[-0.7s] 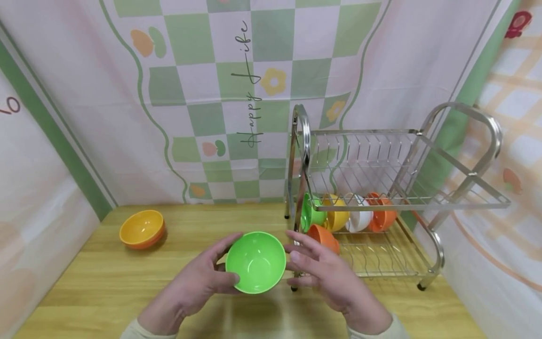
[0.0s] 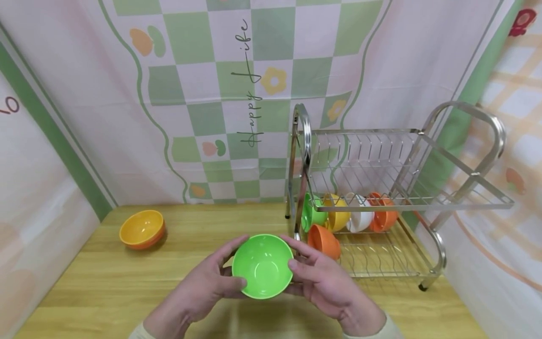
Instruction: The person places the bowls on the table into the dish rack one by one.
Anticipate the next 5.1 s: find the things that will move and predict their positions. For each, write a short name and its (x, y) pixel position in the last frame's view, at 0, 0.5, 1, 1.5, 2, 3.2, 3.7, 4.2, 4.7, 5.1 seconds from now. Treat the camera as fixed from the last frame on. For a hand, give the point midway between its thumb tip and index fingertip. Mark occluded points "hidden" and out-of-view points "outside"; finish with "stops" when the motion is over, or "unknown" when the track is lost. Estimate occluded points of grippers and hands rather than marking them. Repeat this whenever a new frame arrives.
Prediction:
green plastic bowl: (263, 266) (279, 265) (327, 252) (362, 245) (374, 238) (353, 245) (344, 246) stops
left hand: (259, 260) (257, 236) (276, 229) (290, 231) (307, 234) stops
right hand: (294, 250) (311, 247) (367, 240) (402, 237) (412, 232) (369, 237) (359, 238) (359, 236) (363, 232) (369, 229)

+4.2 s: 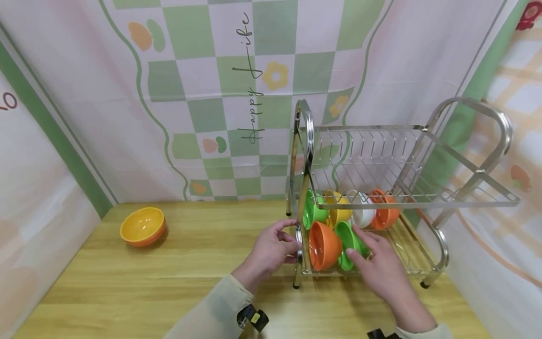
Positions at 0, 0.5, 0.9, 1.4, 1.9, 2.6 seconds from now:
right hand: (361, 234) (365, 230) (371, 227) (374, 217) (345, 217) (306, 223)

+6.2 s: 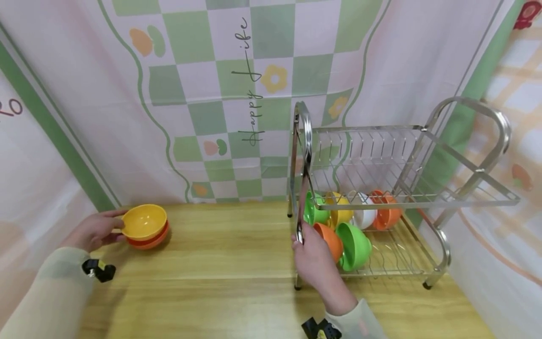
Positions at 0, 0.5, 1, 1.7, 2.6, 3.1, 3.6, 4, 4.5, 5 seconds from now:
yellow plastic bowl: (144, 222) (152, 217) (173, 222) (209, 241) (244, 275) (248, 277) (255, 275) (255, 273) (257, 270) (263, 269)
left hand: (136, 219) (151, 213) (172, 216) (205, 231) (238, 261) (240, 261) (247, 260) (248, 259) (250, 257) (254, 256)
right hand: (305, 231) (305, 231) (304, 231) (304, 231) (305, 231) (298, 247) (286, 254) (284, 254) (287, 251) (293, 247)

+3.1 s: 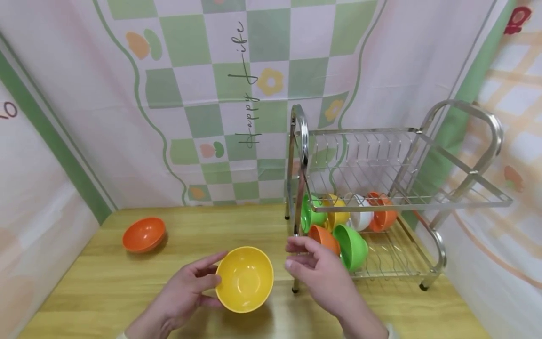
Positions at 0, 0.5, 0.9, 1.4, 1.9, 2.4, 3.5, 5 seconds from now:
yellow plastic bowl: (245, 280) (252, 278) (253, 276) (254, 273) (260, 272) (272, 268) (374, 230) (381, 244)
left hand: (237, 264) (244, 263) (245, 262) (247, 259) (252, 258) (258, 254) (297, 228) (309, 234)
right hand: (296, 249) (283, 257) (281, 257) (284, 253) (291, 250) (303, 247) (411, 222) (390, 233)

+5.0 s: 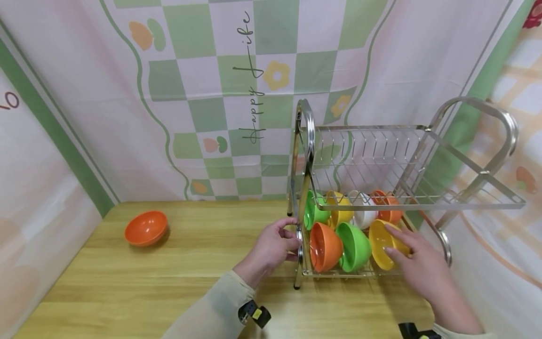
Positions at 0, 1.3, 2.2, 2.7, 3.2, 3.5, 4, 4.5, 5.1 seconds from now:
left hand: (312, 231) (313, 232) (313, 231) (309, 231) (281, 228) (268, 226) (255, 227) (227, 221) (152, 208)
right hand: (395, 233) (393, 229) (397, 218) (352, 216) (316, 217) (309, 221) (307, 226) stops

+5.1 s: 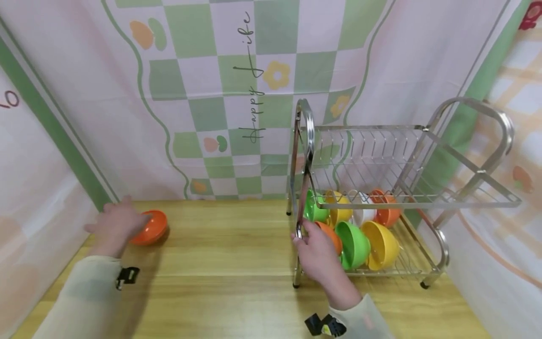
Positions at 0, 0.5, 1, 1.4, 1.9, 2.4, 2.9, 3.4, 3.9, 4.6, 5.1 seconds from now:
orange plastic bowl: (151, 228) (151, 228) (147, 228) (148, 228) (155, 231) (167, 233) (194, 239) (226, 252) (242, 259) (252, 261) (260, 260)
left hand: (153, 207) (134, 222) (141, 228) (142, 229) (149, 231) (163, 231) (190, 234) (221, 245) (237, 251) (245, 252) (254, 250)
right hand: (306, 225) (304, 226) (306, 227) (306, 226) (305, 226) (305, 226) (306, 226) (306, 227) (307, 226) (291, 246) (293, 244)

